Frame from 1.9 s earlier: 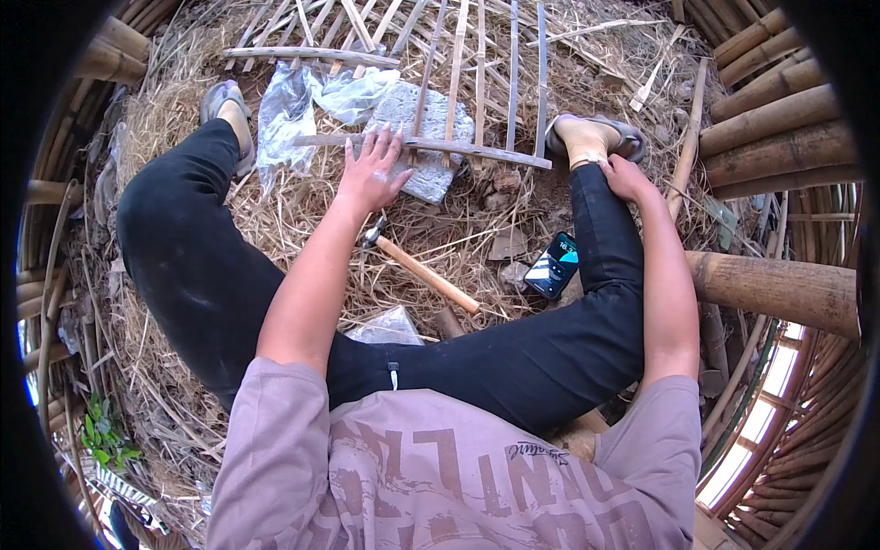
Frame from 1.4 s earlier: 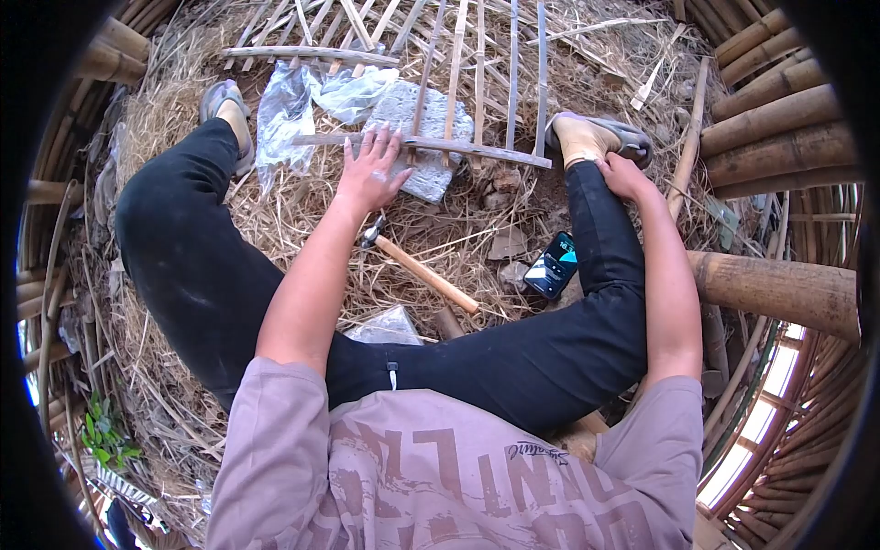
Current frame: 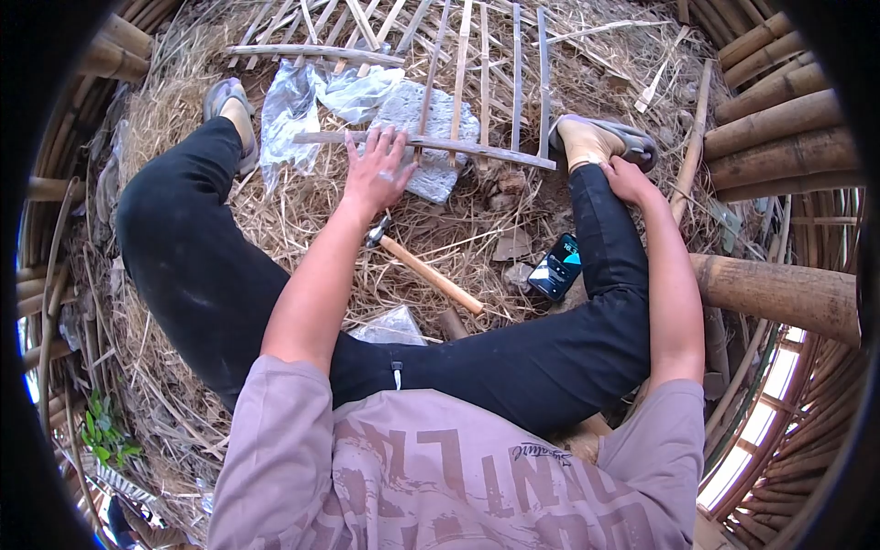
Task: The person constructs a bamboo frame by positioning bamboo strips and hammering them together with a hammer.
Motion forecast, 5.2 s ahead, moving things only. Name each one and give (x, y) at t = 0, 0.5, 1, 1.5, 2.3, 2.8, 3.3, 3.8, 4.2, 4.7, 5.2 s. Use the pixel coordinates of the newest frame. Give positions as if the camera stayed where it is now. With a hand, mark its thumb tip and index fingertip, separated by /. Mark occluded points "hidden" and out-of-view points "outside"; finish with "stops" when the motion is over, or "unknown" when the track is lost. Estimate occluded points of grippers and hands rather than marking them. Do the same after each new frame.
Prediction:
bamboo frame with five slats and one crossbar: (484, 80) (481, 85) (491, 84) (485, 82) outside hidden outside outside outside outside outside
left hand: (411, 165)/(403, 129) (421, 149)/(400, 155) (444, 118)/(416, 140) (421, 105)/(401, 131) outside/(374, 53) unknown
right hand: (601, 163)/(610, 167) (602, 163)/(611, 167) (602, 163)/(611, 167) (601, 162)/(611, 168) (601, 162)/(611, 165) (602, 164)/(612, 169) (537, 146)/(552, 122) (500, 172)/(508, 164) (501, 142)/(510, 147) (472, 179)/(468, 180) (452, 206)/(449, 196)

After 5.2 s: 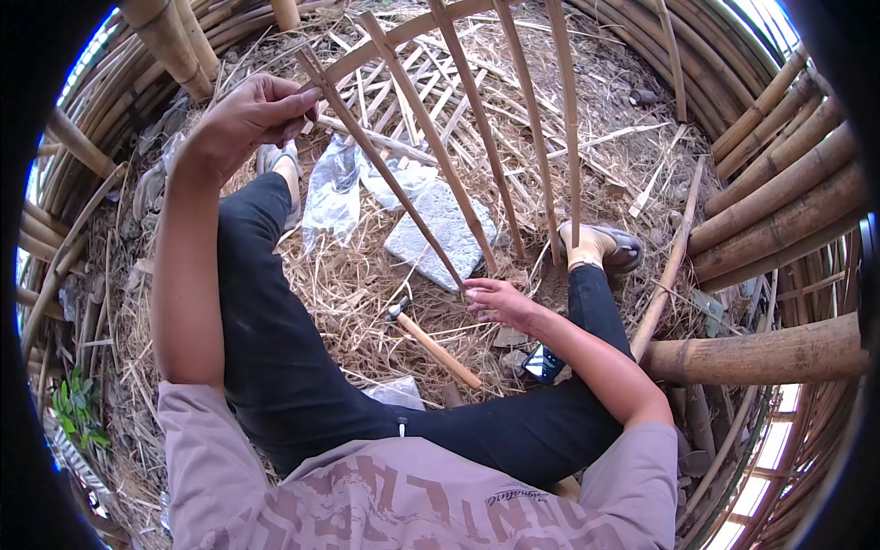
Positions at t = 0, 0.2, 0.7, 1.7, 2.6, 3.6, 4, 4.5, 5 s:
bamboo frame with five slats and one crossbar: (483, 124) (482, 123) (472, 122) (451, 130) (468, 267) (474, 273) stops
left hand: (314, 93)/(313, 119) (318, 95)/(316, 120) (309, 98)/(307, 124) (299, 78)/(293, 103) (413, 174)/(402, 180) (410, 104)/(409, 89) (351, 349)/(366, 331) (358, 290)/(357, 271) (370, 324)/(364, 317)
right hand: (468, 293)/(464, 286) (464, 300)/(462, 285) (460, 313)/(463, 288) (487, 303)/(483, 274) (520, 243)/(524, 253) (518, 240)/(534, 222) (508, 252)/(514, 244) (535, 255)/(541, 257) (511, 262)/(529, 265)

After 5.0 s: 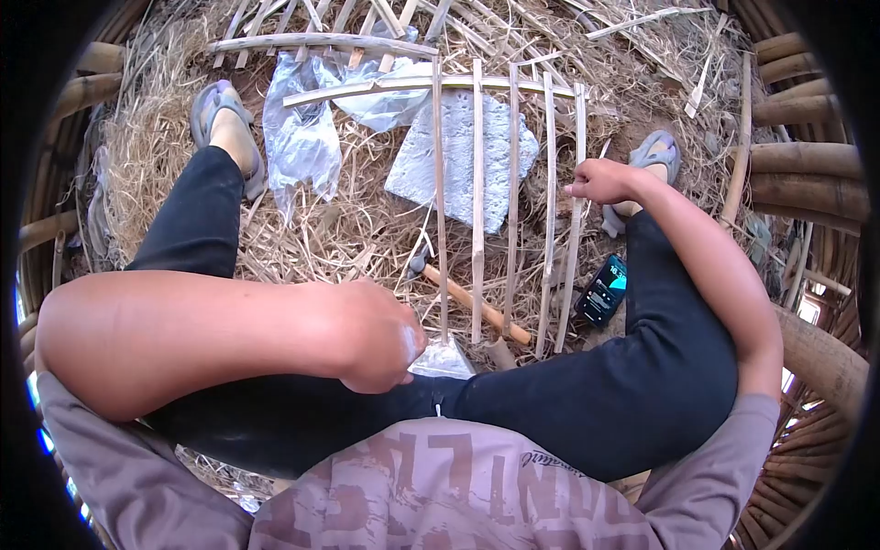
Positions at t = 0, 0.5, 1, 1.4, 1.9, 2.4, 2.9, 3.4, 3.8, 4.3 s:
left hand: (401, 378)/(388, 353) (398, 377)/(379, 348) (378, 350)/(370, 346) (377, 356)/(376, 353) (391, 382)/(390, 379) (402, 357)/(382, 325) stops
right hand: (564, 193)/(584, 192) (573, 190)/(591, 190) (580, 191)/(594, 192) stops

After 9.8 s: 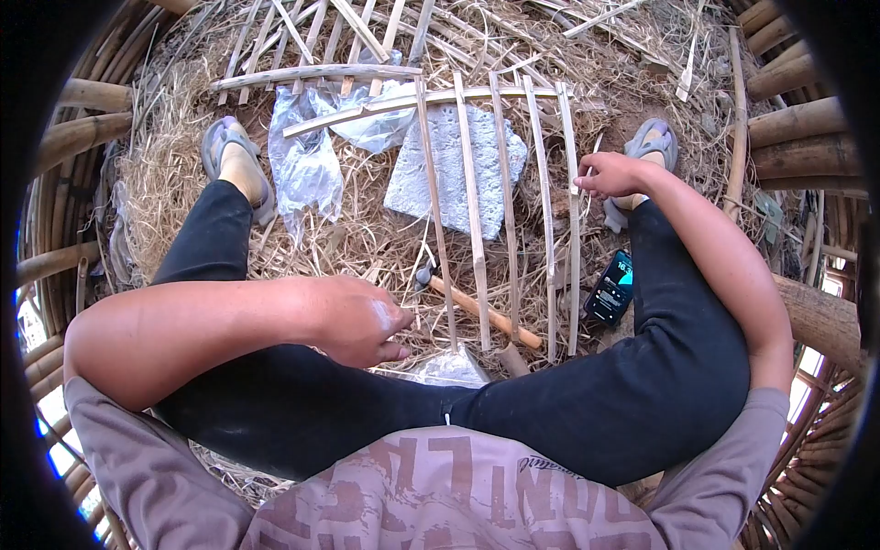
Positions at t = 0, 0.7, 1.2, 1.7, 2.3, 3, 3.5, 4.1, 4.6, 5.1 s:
left hand: (403, 352)/(391, 325) (404, 352)/(390, 326) (404, 353)/(394, 324) (406, 352)/(392, 325) (405, 352)/(393, 325) (405, 351)/(393, 324) (409, 353)/(393, 325) (389, 323)/(388, 306) (427, 294)/(434, 275) (419, 284)/(425, 269)
right hand: (574, 182)/(584, 182) (574, 182)/(583, 182) (573, 182)/(583, 181) (573, 181)/(582, 181) (575, 181)/(584, 183) (575, 181)/(585, 183) (577, 165)/(594, 153) (585, 189)/(588, 188) (601, 186)/(602, 184) (600, 179)/(599, 173)

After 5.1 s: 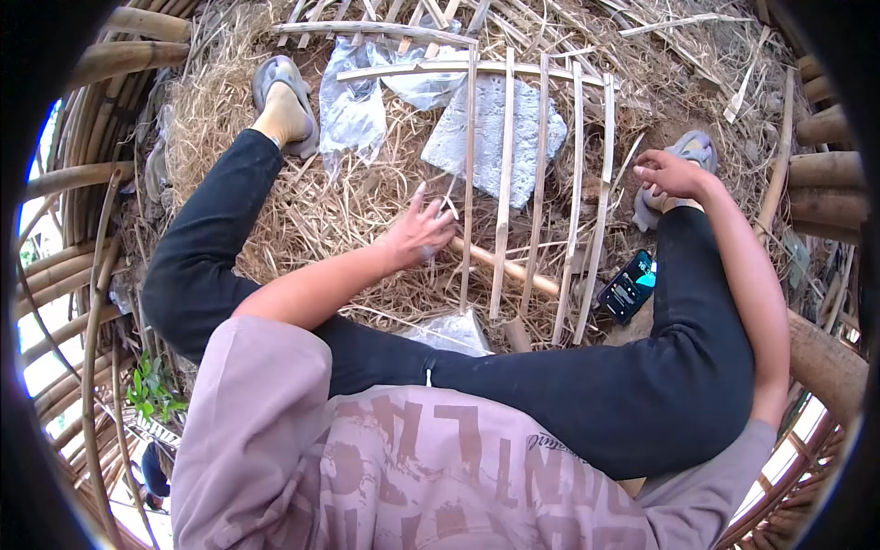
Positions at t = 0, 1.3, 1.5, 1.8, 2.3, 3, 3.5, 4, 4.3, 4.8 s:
bamboo frame with five slats and one crossbar: (540, 184) (540, 184) (540, 184) (540, 184) (540, 184) (527, 174) (519, 179) (521, 178) (524, 176) (533, 180)
hammer with wooden handle: (492, 260) (454, 240) (453, 245) (447, 243) (392, 208) (202, 77) (204, 34) (223, 57) (244, 63) (275, 64)
left hand: (441, 239)/(449, 227) (430, 236)/(439, 223) (434, 240)/(438, 231) (426, 229)/(423, 229) (377, 212)/(379, 209) (254, 96)/(268, 98) (205, 100)/(229, 89) (221, 102)/(239, 90) (232, 106)/(257, 92) (241, 93)/(258, 82)
right hand: (633, 171)/(634, 167) (634, 163)/(638, 161) (634, 161)/(636, 158) (638, 165)/(642, 163) (604, 178)/(628, 151) (598, 179)/(612, 181) (577, 187)/(585, 193) (583, 191)/(611, 172) (587, 187)/(610, 169) (598, 190)/(606, 172)

